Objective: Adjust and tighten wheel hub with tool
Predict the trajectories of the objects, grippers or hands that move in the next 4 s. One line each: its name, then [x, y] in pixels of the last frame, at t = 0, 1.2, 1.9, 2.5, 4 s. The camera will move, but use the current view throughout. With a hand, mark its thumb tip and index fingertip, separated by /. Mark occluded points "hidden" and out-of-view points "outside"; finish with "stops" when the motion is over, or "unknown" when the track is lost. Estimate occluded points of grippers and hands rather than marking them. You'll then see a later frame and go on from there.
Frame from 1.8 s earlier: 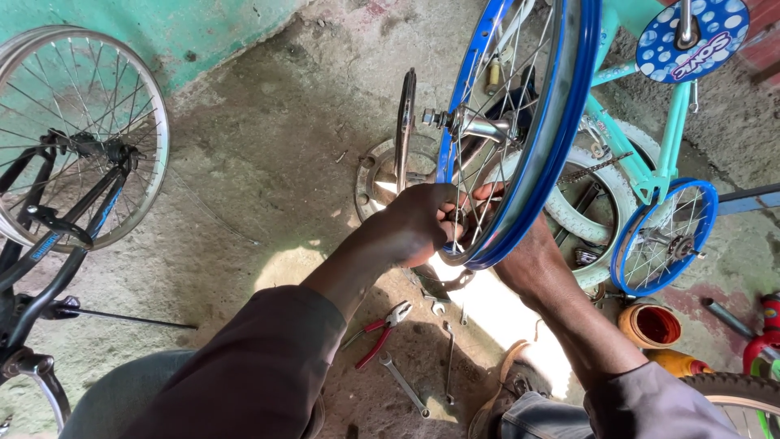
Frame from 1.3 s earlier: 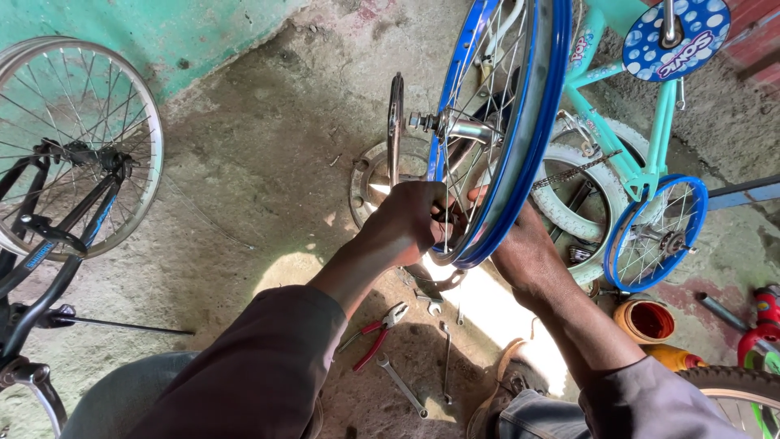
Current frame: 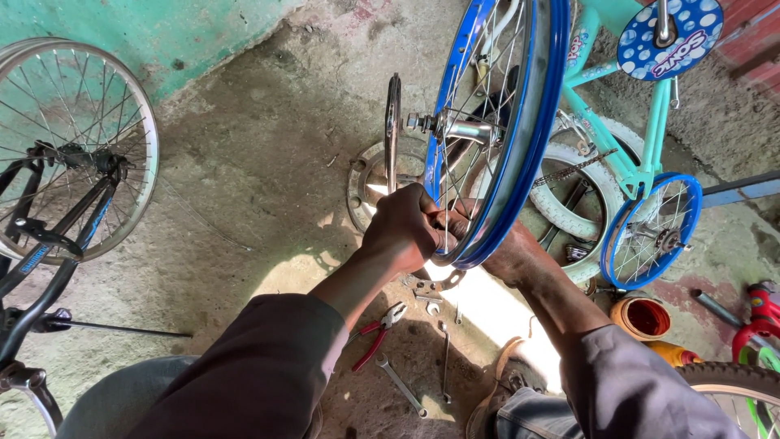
left hand: [432, 241]/[432, 217] [452, 151]/[436, 171] [447, 174]/[422, 163] [449, 172]/[423, 170] [463, 166]/[416, 231]
right hand: [436, 197]/[451, 185] [409, 201]/[419, 193] [440, 194]/[445, 191] [447, 197]/[451, 197] [416, 221]/[415, 220]

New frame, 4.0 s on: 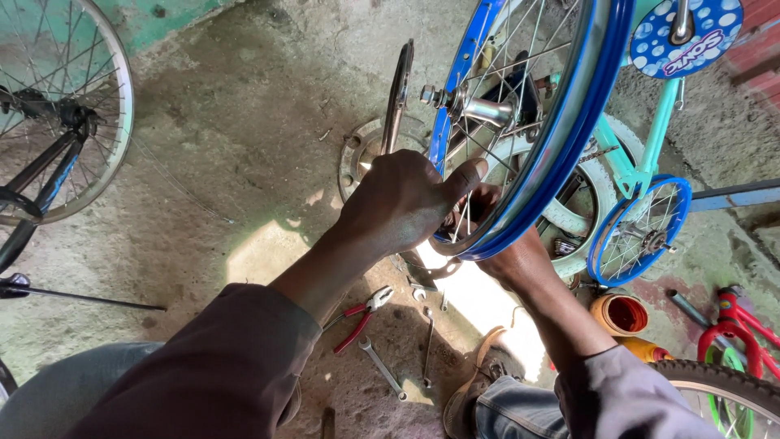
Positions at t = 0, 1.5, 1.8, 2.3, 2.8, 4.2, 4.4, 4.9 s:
left hand: [486, 157]/[426, 222] [425, 204]/[427, 208] [431, 212]/[432, 212] [431, 192]/[440, 188] [443, 169]/[443, 202] [440, 202]/[440, 212] [445, 203]/[439, 213] [423, 211]/[430, 203]
right hand: [424, 211]/[422, 209] [443, 223]/[451, 228] [449, 220]/[457, 228] [445, 226]/[452, 232] [451, 222]/[457, 227] [455, 233]/[454, 233] [464, 231]/[463, 232] [446, 230]/[444, 229]

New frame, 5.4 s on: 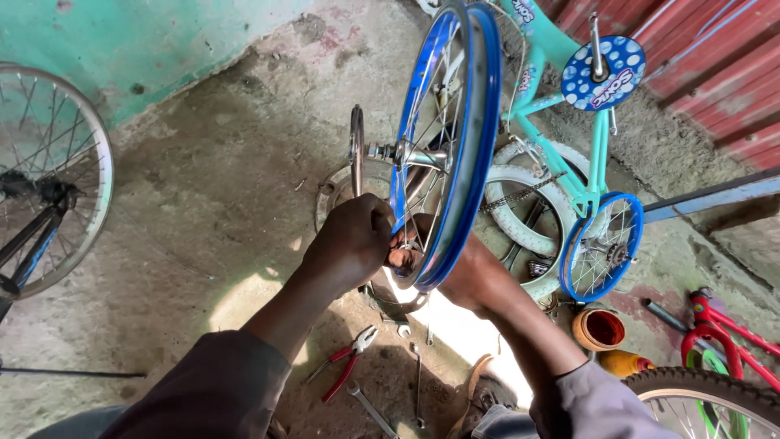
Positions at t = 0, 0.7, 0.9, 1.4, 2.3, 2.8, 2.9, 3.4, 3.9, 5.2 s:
blue spoked wheel rim with silver hub: [445, 152] [437, 152] [441, 158] [442, 156] [438, 162] [435, 163] [434, 164] [439, 165] stops
left hand: [381, 215]/[389, 218] [399, 201]/[403, 200] [388, 211]/[406, 227] [346, 162]/[363, 168] [425, 190]/[404, 226] [380, 174]/[401, 194] [390, 172]/[416, 200] [381, 157]/[415, 210] [370, 148]/[374, 128] [397, 168]/[404, 137]
right hand: [424, 247]/[423, 246] [433, 238]/[423, 238] [475, 204]/[458, 211] [506, 174]/[487, 217] [528, 190]/[493, 210] [498, 195]/[478, 213] [494, 195]/[475, 213] [491, 195]/[478, 212] [486, 198]/[480, 226] [477, 225]/[418, 236]

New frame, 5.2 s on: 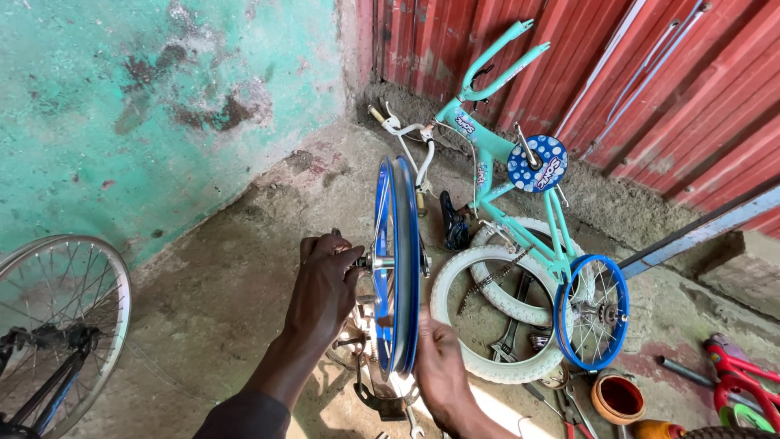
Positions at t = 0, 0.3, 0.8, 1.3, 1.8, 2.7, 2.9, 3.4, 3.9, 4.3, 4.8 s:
left hand: [360, 272]/[362, 248] [360, 271]/[364, 246] [359, 273]/[362, 246] [360, 266]/[363, 248] [307, 237]/[316, 220] [359, 274]/[362, 253] [357, 272]/[360, 250] [352, 272]/[360, 250] [355, 274]/[358, 251] [356, 272]/[358, 257] [359, 271]/[358, 247]
right hand: [427, 309]/[385, 326] [428, 303]/[407, 305] [406, 308]/[393, 337] [510, 233]/[470, 259] [493, 236]/[468, 249] [420, 286]/[387, 301] [403, 317]/[401, 330] [489, 254]/[435, 315] [432, 261]/[423, 292] [412, 277]/[428, 315] [408, 293]/[398, 309]

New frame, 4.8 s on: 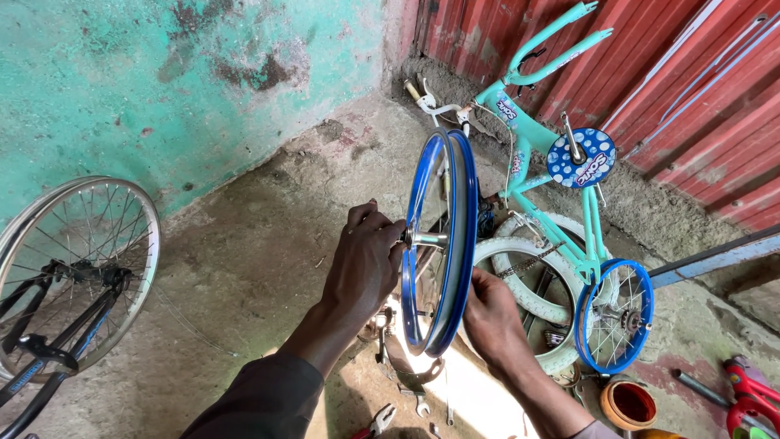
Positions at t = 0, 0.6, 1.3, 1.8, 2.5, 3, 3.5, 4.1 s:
left hand: [405, 247]/[406, 223] [406, 246]/[407, 221] [402, 247]/[405, 226] [404, 247]/[408, 226] [377, 311]/[394, 304] [383, 297]/[389, 291] [378, 274]/[420, 290] [388, 281]/[401, 302]
right hand: [455, 275]/[442, 290] [437, 302]/[422, 288] [517, 237]/[479, 270] [498, 240]/[467, 273] [433, 374]/[441, 379] [427, 395]/[433, 383] [399, 404]/[438, 397] [389, 419]/[419, 400]

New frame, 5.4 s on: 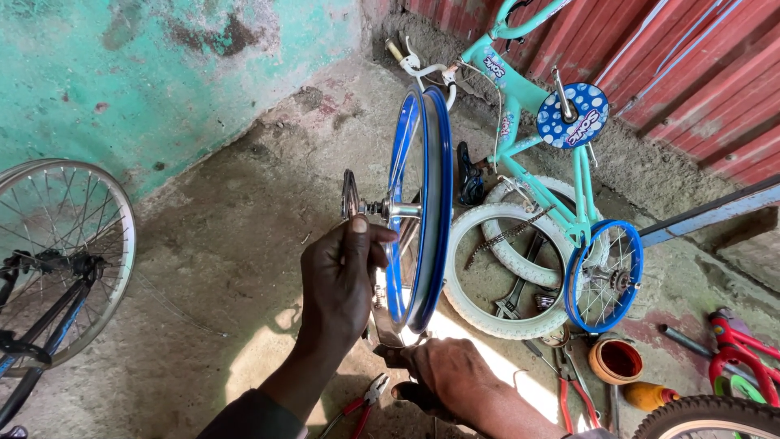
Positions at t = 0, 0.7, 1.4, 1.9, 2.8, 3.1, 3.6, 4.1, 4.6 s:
left hand: [359, 219]/[397, 241] [373, 231]/[387, 231] [365, 231]/[378, 240] [368, 224]/[395, 244] [374, 228]/[400, 254] [372, 234]/[377, 236] [375, 235]/[384, 243] [385, 232]/[391, 239] [384, 239]/[411, 263]
right hand: [390, 391]/[424, 374] [391, 389]/[420, 375] [385, 397]/[420, 381] [387, 402]/[417, 387] stops

